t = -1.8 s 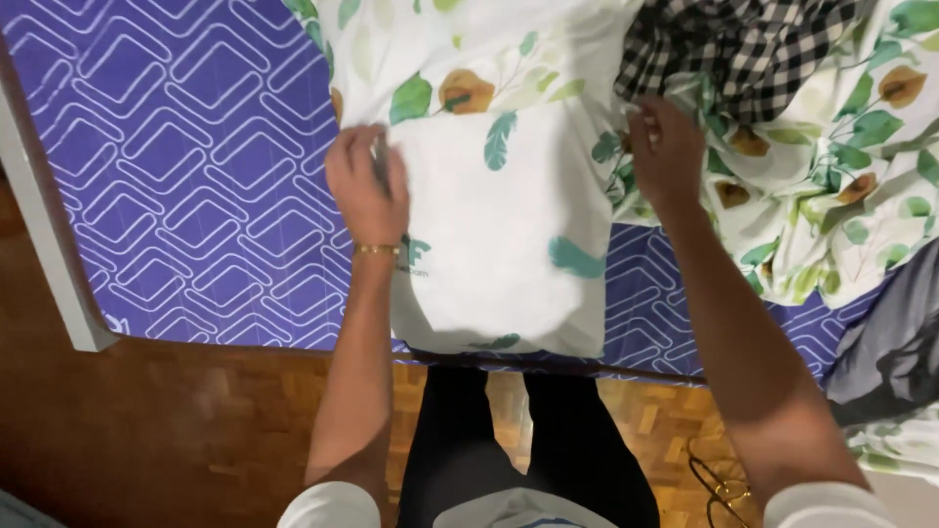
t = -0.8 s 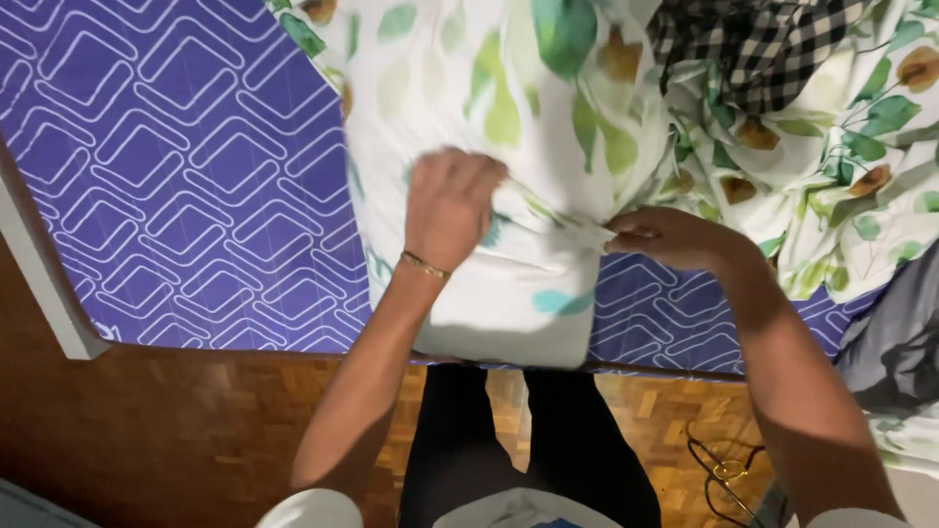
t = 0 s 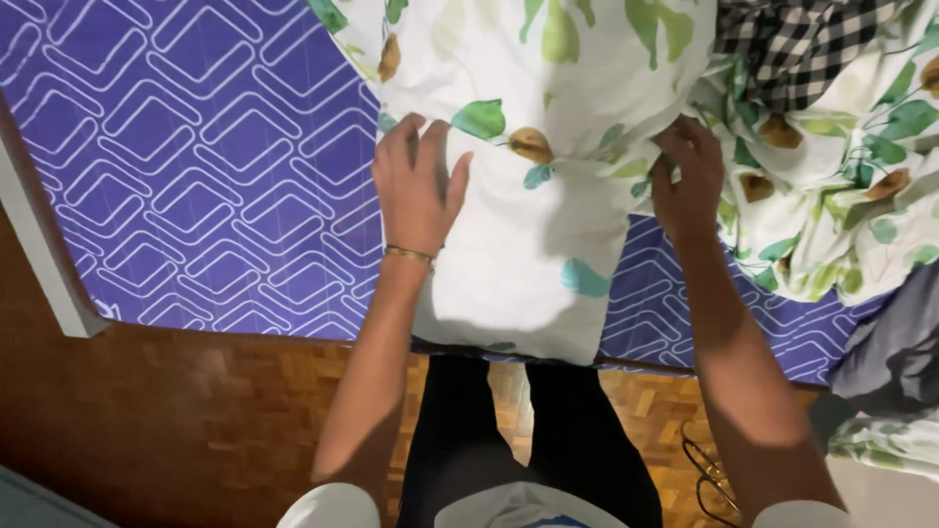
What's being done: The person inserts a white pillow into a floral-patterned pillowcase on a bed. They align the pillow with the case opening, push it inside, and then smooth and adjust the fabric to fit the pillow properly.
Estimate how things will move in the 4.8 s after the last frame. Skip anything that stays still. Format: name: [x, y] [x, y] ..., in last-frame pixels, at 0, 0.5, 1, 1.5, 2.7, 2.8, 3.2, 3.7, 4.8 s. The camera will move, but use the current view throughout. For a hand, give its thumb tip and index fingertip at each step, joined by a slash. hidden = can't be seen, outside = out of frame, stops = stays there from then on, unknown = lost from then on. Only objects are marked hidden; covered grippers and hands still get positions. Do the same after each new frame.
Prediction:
white pillow: [514, 249] [504, 264] [495, 272] [518, 377] [490, 363] [489, 366] [493, 374] [488, 355] [496, 357]
floral pillowcase: [543, 76] [549, 88] [513, 105] [526, 153] [455, 179] [458, 176] [454, 181] [451, 168] [493, 205]
left hand: [469, 155]/[444, 122] [438, 181]/[447, 158] [438, 225]/[397, 183] [436, 294]/[437, 272] [438, 305]/[441, 286] [437, 305]/[443, 285] [453, 316]/[464, 295] [433, 293]/[429, 272] [458, 316]/[476, 309]
right hand: [663, 154]/[657, 130] [695, 189]/[688, 165] [599, 239]/[632, 190] [525, 350]/[549, 309] [499, 236]/[495, 230] [506, 255]/[505, 250] [495, 240]/[494, 225] [521, 266]/[528, 251] [533, 294]/[525, 288]

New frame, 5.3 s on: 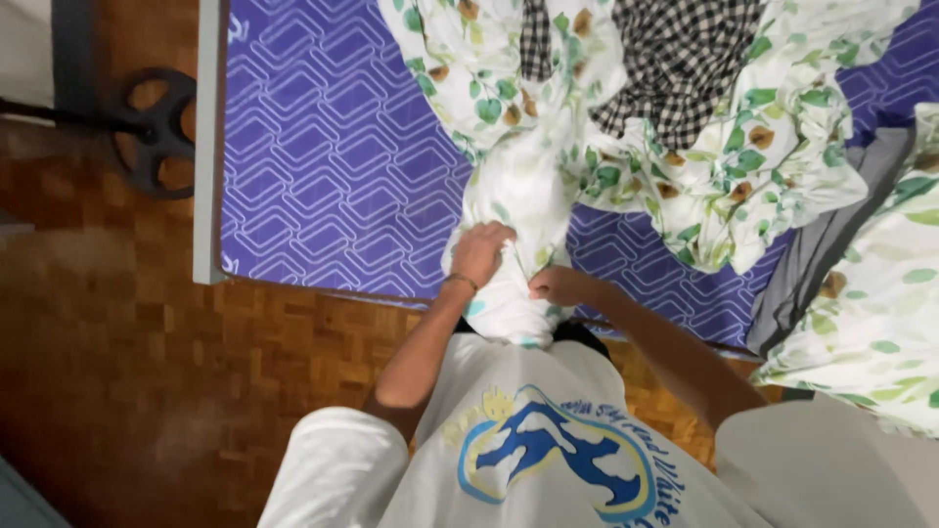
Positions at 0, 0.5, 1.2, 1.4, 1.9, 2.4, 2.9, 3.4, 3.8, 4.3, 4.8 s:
white pillow: [511, 301] [529, 290] [528, 275] [541, 280] [491, 278] [494, 267] [489, 287] [492, 300] [492, 309] [494, 251] [506, 192]
floral pillowcase: [521, 191] [525, 184] [522, 152] [546, 138] [481, 159] [493, 162] [494, 180] [499, 191] [506, 200] [497, 151] [511, 111]
left hand: [497, 249]/[512, 239] [498, 253]/[504, 245] [496, 218]/[500, 209] [524, 215]/[529, 206] [436, 250]/[429, 243] [446, 221]/[437, 205] [449, 224]/[449, 224] [455, 259]/[461, 256] [458, 267]/[466, 263] [451, 192]/[453, 195] [463, 151]/[466, 145]
right hand: [536, 288]/[531, 290] [540, 226]/[548, 229] [523, 208]/[543, 208] [552, 192]/[557, 200] [530, 220]/[537, 221] [533, 202]/[536, 188] [543, 255]/[536, 256] [544, 265]/[539, 269] [558, 279]/[549, 280] [540, 182]/[548, 194] [572, 154]/[572, 145]

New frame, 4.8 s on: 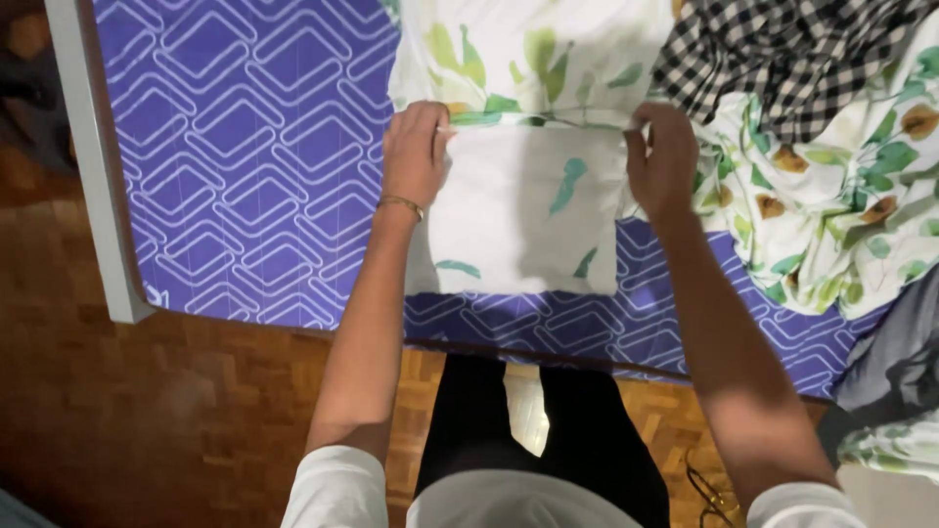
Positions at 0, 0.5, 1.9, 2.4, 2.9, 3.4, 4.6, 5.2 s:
white pillow: [514, 202] [523, 232] [514, 247] [523, 285] [524, 350] [524, 388] [524, 394] [501, 370]
floral pillowcase: [528, 56] [529, 67] [547, 91] [544, 66] [563, 170] [562, 201] [552, 222] [535, 209]
left hand: [443, 133]/[446, 123] [471, 178]/[478, 176] [454, 200]/[456, 193] [584, 200]/[581, 168] [465, 286]/[469, 267] [491, 311]/[493, 294] [534, 346]/[533, 329] [497, 328]/[504, 308]
right hand: [627, 134]/[630, 120] [634, 156]/[632, 163] [639, 186]/[641, 167] [589, 214]/[595, 204] [471, 323]/[484, 310] [567, 290]/[582, 267] [603, 308]/[597, 294] [537, 340]/[541, 329]

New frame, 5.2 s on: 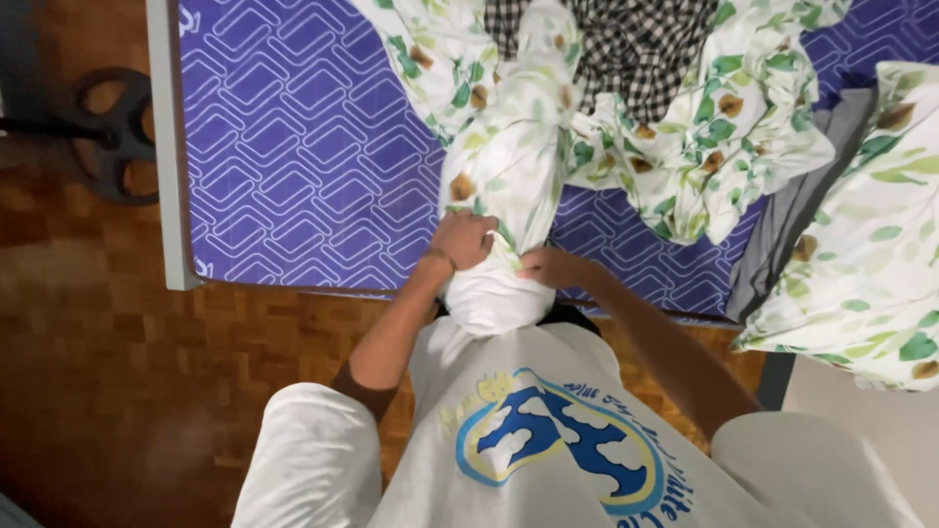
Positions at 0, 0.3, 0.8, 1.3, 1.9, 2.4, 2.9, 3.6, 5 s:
white pillow: [499, 293] [509, 298] [514, 269] [500, 176] [503, 166] [503, 199] [500, 198] [501, 204] [505, 228]
floral pillowcase: [506, 161] [506, 164] [509, 124] [491, 60] [495, 91] [504, 116] [493, 115] [511, 118] [509, 141]
left hand: [490, 242]/[495, 234] [496, 268]/[501, 261] [488, 219]/[492, 209] [447, 205]/[444, 196] [446, 150]/[441, 135] [470, 183]/[474, 184] [460, 194]/[469, 195] [456, 171]/[461, 173] [457, 222]/[460, 214]
right hand: [523, 272]/[526, 269] [530, 265]/[531, 262] [528, 208]/[532, 197] [516, 221]/[512, 220] [557, 116]/[558, 105] [582, 131]/[573, 128] [580, 146]/[573, 144] [573, 193]/[564, 194] [572, 215]/[569, 218]

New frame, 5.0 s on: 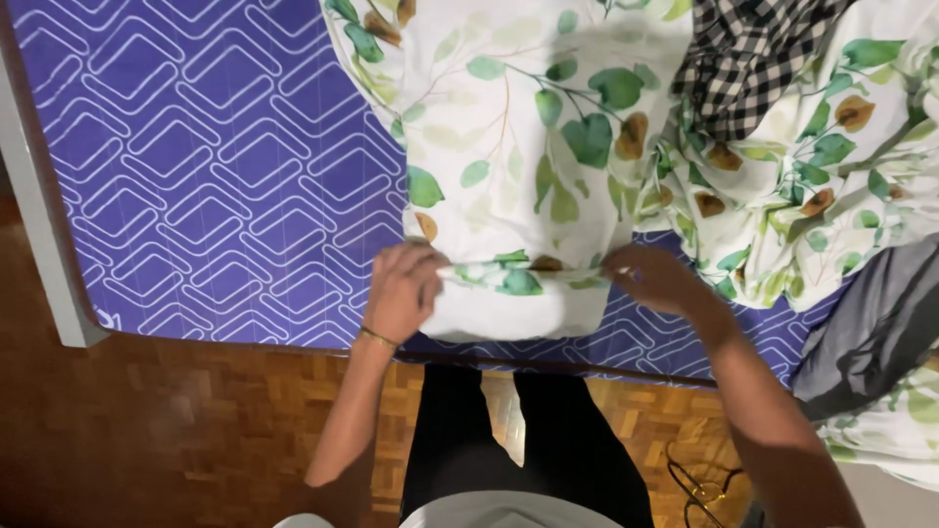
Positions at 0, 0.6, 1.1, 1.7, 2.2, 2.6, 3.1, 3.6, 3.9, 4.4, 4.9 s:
white pillow: [516, 312] [522, 312] [524, 325] [511, 319] [511, 319] [503, 329] [499, 310] [478, 329] [466, 393] [469, 408] [502, 400]
floral pillowcase: [531, 139] [527, 151] [535, 155] [532, 157] [536, 155] [514, 164] [515, 128] [504, 132] [507, 135] [538, 201] [573, 175]
left hand: [442, 279]/[447, 266] [517, 90]/[503, 44] [425, 176]/[402, 167] [405, 151]/[399, 160] [408, 161]/[398, 170] [386, 180]/[385, 183] [414, 263]/[405, 227] [420, 266]/[419, 241] [456, 360]/[446, 314] [511, 397]/[503, 358] [498, 267]/[513, 245]
right hand: [619, 271]/[611, 266] [546, 112]/[569, 67] [667, 136]/[664, 133] [648, 143]/[654, 151] [666, 139]/[665, 153] [625, 192]/[618, 189] [612, 253]/[609, 226] [558, 271]/[568, 230] [544, 324]/[574, 285] [553, 342]/[554, 329] [558, 339]/[573, 315]

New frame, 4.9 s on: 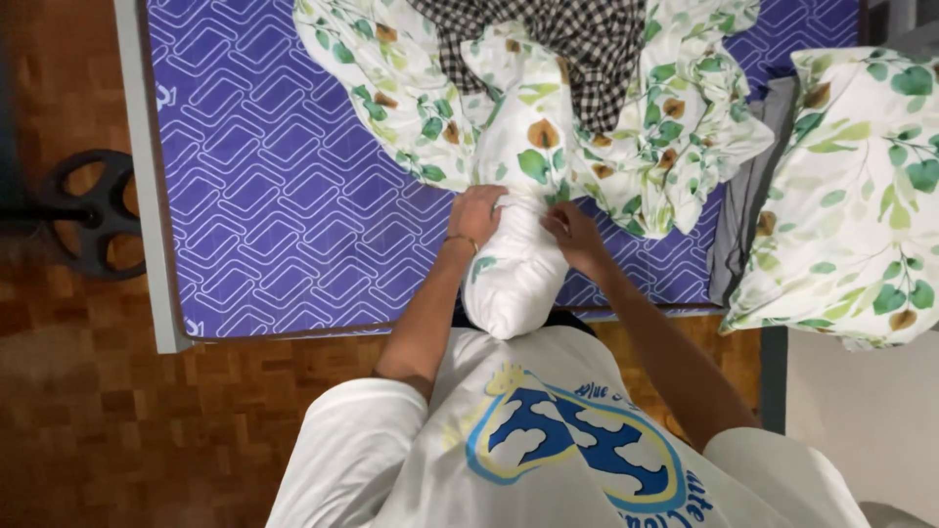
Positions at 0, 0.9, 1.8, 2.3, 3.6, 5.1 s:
white pillow: [516, 267] [518, 275] [501, 287] [500, 287] [466, 270] [486, 265]
floral pillowcase: [525, 129] [533, 140] [503, 144] [510, 150] [476, 130] [463, 137]
left hand: [499, 208]/[505, 193] [500, 241]/[502, 232] [497, 250]/[498, 242] [486, 248]/[487, 233] [542, 236]/[536, 225] [536, 254]/[527, 272]
right hand: [541, 223]/[548, 214] [546, 223]/[544, 221] [532, 251]/[533, 242] [525, 260]/[536, 254] [544, 236]/[541, 208] [530, 204]/[534, 180]

